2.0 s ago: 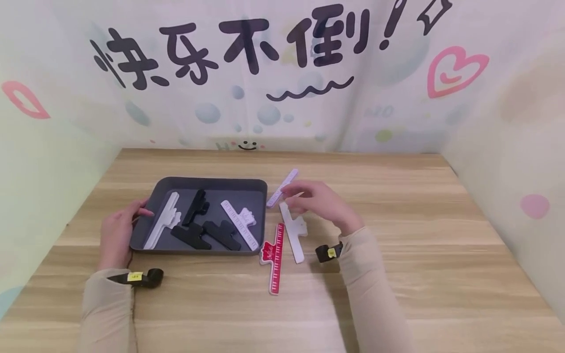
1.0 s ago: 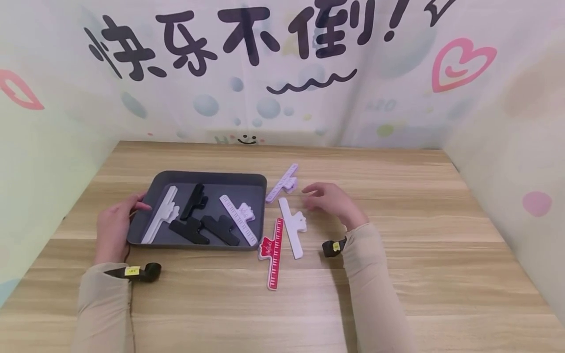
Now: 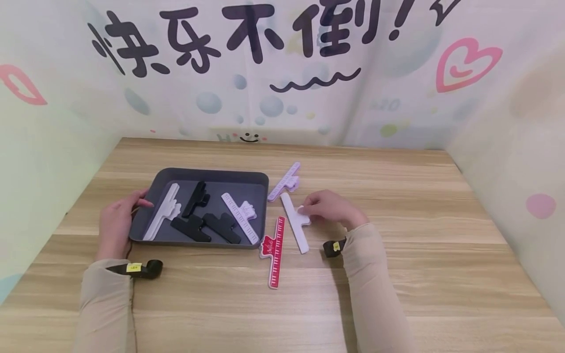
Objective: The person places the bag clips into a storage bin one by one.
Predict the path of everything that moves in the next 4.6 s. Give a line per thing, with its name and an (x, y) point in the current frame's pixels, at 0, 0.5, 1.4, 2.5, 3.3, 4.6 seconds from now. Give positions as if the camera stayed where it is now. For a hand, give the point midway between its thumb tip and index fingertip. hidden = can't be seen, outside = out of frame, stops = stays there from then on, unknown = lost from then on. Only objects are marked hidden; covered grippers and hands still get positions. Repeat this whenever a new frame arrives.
plain white bag clip: (297, 222) (297, 211) (287, 182) (283, 182) (267, 181) (239, 182)
right hand: (301, 213) (303, 202) (296, 183) (291, 182) (274, 185) (246, 189)

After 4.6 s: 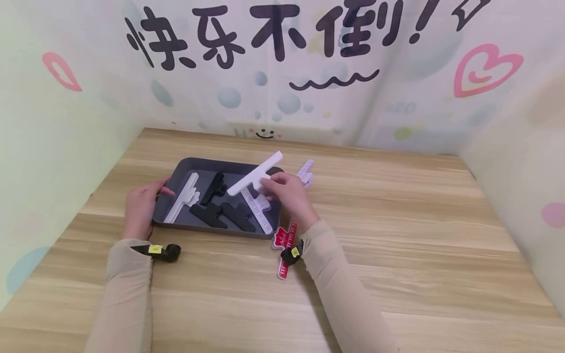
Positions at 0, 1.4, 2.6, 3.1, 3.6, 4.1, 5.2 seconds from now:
plain white bag clip: (256, 175) (249, 189) (234, 191) (227, 193) stops
right hand: (262, 182) (253, 188) (244, 195) (244, 196) (250, 188) (254, 182) (296, 170)

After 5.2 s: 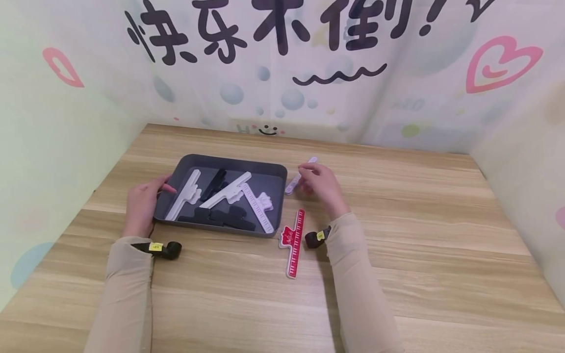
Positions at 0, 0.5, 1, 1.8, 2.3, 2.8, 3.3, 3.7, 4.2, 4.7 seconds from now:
lavender patterned bag clip: (301, 176) (302, 174) (302, 175) (300, 179) (300, 178) (304, 174) (306, 172) (305, 170) (302, 164) (297, 161)
right hand: (299, 168) (309, 169) (310, 172) (306, 176) (307, 174) (312, 170) (313, 169) (313, 167) (311, 159) (306, 156)

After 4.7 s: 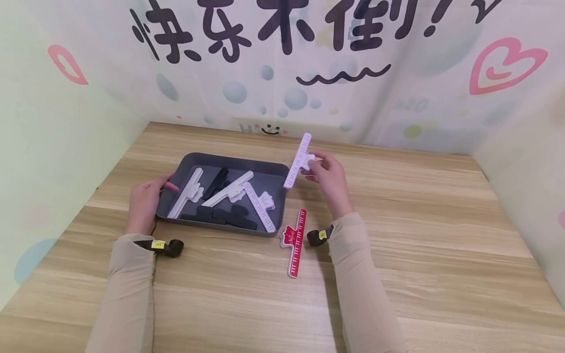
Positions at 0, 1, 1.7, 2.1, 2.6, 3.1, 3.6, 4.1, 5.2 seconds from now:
lavender patterned bag clip: (300, 161) (281, 173) (275, 179) (272, 184) (269, 192) (267, 197) stops
right hand: (309, 156) (288, 163) (279, 169) (274, 175) (268, 182) (267, 186) (267, 187) (270, 189) (293, 169)

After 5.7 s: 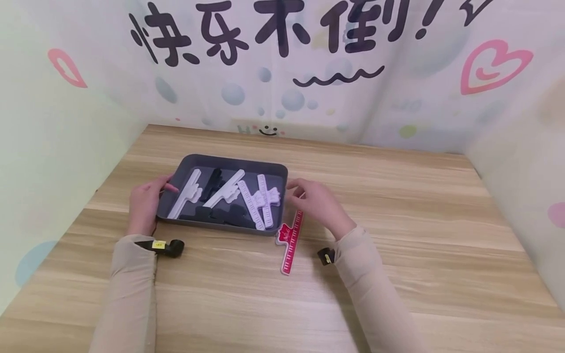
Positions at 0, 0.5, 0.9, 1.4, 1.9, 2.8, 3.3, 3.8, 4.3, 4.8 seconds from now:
red piano-print bag clip with white back: (290, 239) (290, 239) (289, 241) (287, 244) (287, 243) (295, 227) (296, 223) (295, 217) (294, 207) (298, 199)
right hand: (285, 193) (283, 220) (280, 235) (278, 236) (280, 236) (290, 219) (294, 217) (297, 209) (299, 205) (304, 196)

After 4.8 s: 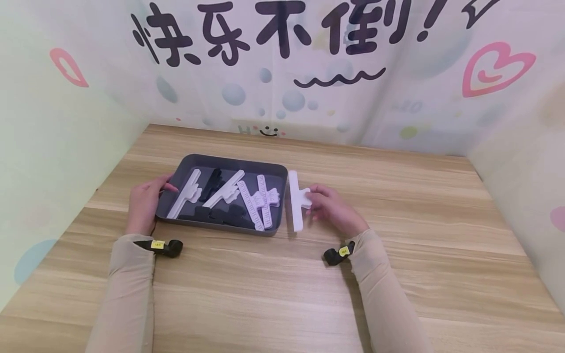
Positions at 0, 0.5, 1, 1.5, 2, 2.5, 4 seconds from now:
red piano-print bag clip with white back: (298, 200) (295, 195) (290, 190) (281, 189) (270, 192) (262, 193) (259, 203)
right hand: (304, 197) (302, 191) (298, 187) (289, 187) (278, 188) (270, 193) (262, 202)

